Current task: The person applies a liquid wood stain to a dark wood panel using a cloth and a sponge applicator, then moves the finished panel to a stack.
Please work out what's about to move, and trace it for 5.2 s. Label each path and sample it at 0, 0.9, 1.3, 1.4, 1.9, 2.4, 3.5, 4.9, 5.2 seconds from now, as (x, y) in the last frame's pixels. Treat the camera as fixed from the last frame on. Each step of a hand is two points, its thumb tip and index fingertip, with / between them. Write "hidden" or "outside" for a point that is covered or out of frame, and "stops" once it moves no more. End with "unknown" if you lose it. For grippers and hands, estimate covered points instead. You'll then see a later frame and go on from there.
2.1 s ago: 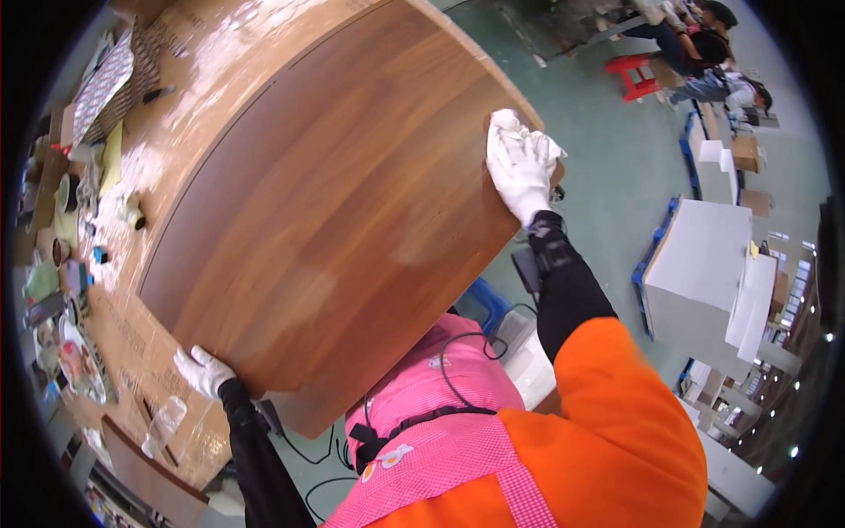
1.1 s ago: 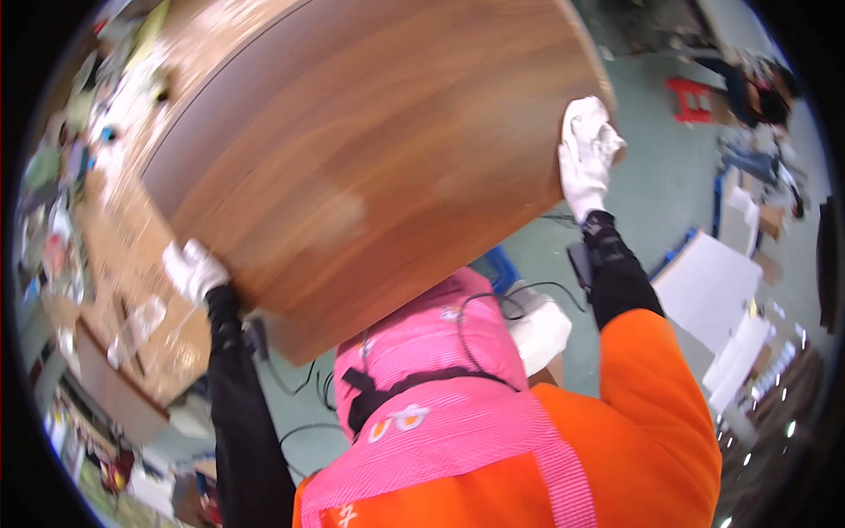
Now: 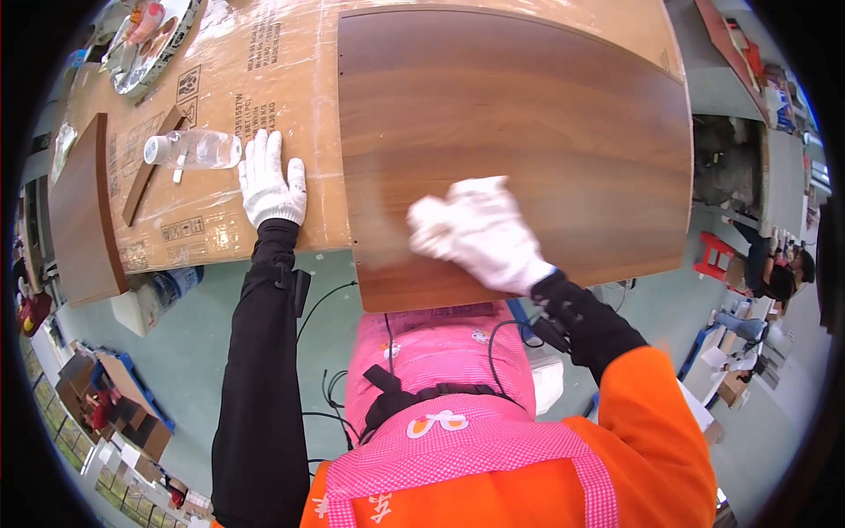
white wiping cloth: (449, 214) (511, 163) (428, 105) (327, 136) (609, 80) (269, 115) (489, 6) (686, 96) (650, 88)
left hand: (293, 160)/(276, 132) (278, 168)/(274, 138) (282, 170)/(272, 139) (281, 170)/(263, 142) (279, 172)/(263, 144) (274, 176)/(261, 145) (271, 183)/(258, 153) (246, 189)/(232, 162) (261, 189)/(248, 160)
right hand: (455, 245)/(456, 239) (508, 178)/(507, 155) (439, 138)/(427, 106) (352, 169)/(333, 147) (587, 77)/(592, 56) (288, 122)/(274, 113) (478, 16)/(466, 2) (682, 97)/(681, 90) (641, 92)/(644, 77)

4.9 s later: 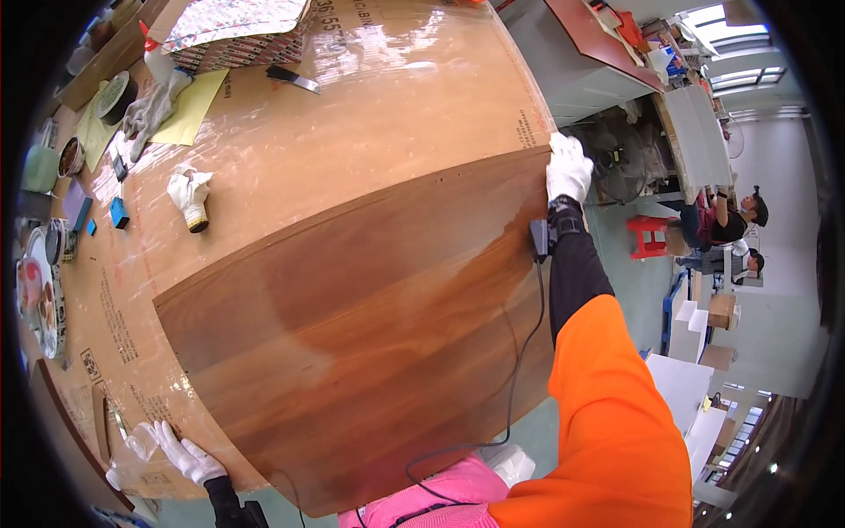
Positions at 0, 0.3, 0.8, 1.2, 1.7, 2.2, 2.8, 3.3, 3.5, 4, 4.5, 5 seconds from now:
white wiping cloth: (564, 145) (511, 189) (159, 297) (262, 469) (240, 420) (333, 516) outside (347, 496) (414, 434) (586, 313) (509, 259) (327, 205)
left hand: (180, 439)/(159, 422) (191, 437)/(169, 419) (196, 424)/(173, 408) (192, 412)/(170, 400) (185, 404)/(165, 394) (182, 402)/(164, 392) (179, 405)/(169, 392) (173, 391)/(160, 377) (164, 386)/(153, 371) (144, 395)/(134, 381) (306, 350)/(273, 332) (322, 356)/(289, 340)
right hand: (559, 150)/(557, 140) (502, 200)/(501, 177) (174, 324)/(167, 317) (286, 484)/(278, 478) (270, 446)/(266, 441) (335, 519)/(330, 510) outside (370, 502)/(364, 498) (434, 453)/(423, 446) (565, 332)/(576, 316) (516, 284)/(511, 279) (336, 230)/(317, 215)

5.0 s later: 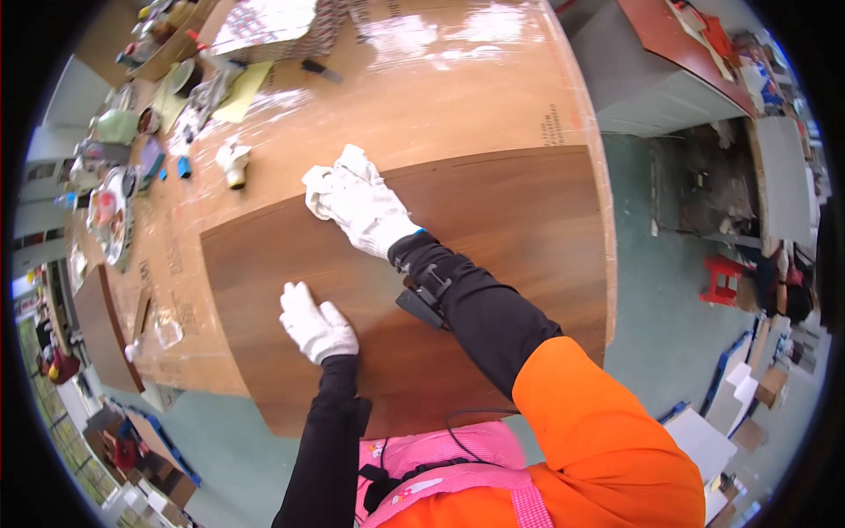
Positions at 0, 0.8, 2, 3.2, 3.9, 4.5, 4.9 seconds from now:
white wiping cloth: (333, 182) (601, 198) (609, 375) (589, 388) (510, 339) (216, 311) (232, 178)
left hand: (323, 305)/(298, 285) (311, 302)/(289, 282) (298, 282)/(277, 266) unknown
right hand: (338, 203)/(323, 189) (583, 211)/(590, 195) (608, 379)/(615, 367) (596, 373)/(591, 359) (530, 309)/(501, 290) (264, 252)/(272, 235) (279, 118)/(303, 90)

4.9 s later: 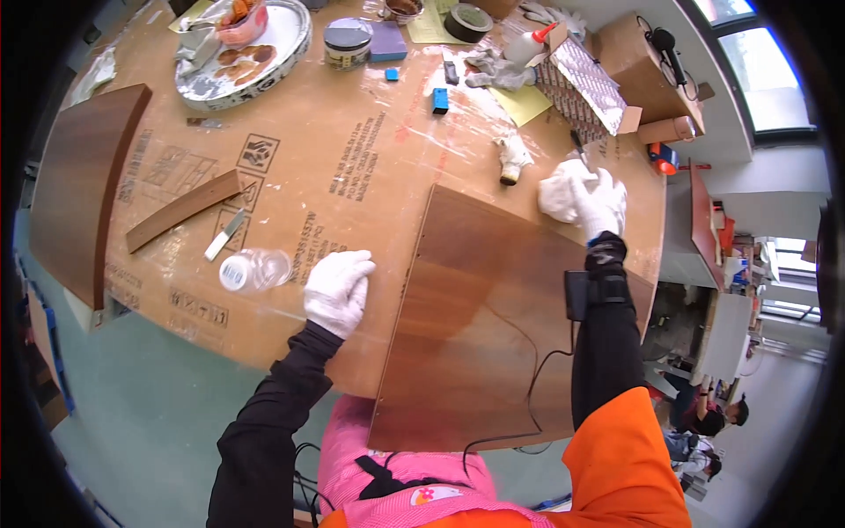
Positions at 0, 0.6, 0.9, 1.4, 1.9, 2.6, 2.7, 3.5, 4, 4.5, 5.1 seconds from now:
cloth-wrapped sponge applicator with dark tip: (512, 157) (495, 124) outside outside (253, 10) outside outside outside (653, 445) (548, 360) (470, 167)
left hand: (366, 277)/(372, 268) (382, 252)/(384, 245) (405, 278)/(403, 270) (404, 372)/(420, 354) (403, 381)/(413, 368) (392, 376)/(400, 361) (398, 377)/(408, 361) (351, 350)/(359, 346) (341, 324)/(351, 324) (339, 310)/(352, 302) (349, 322)/(356, 310)
right hand: (575, 170)/(592, 167) (488, 118)/(492, 117) (329, 9)/outside (241, 14)/outside (252, 24)/(256, 8) outside outside outside (657, 461)/(667, 424) (537, 375)/(561, 342) (453, 184)/(465, 156)

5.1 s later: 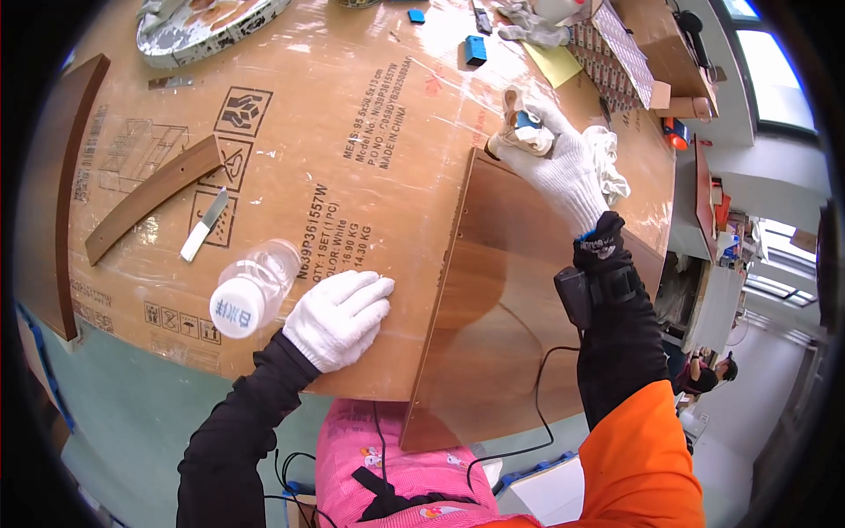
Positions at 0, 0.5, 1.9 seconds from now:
cloth-wrapped sponge applicator with dark tip: (518, 131) (533, 124) (552, 157)
left hand: (372, 318)/(382, 305) (396, 284)/(403, 270) (464, 182)/(468, 151)
right hand: (500, 150)/(512, 117) (553, 124)/(536, 118) (566, 165)/(551, 156)

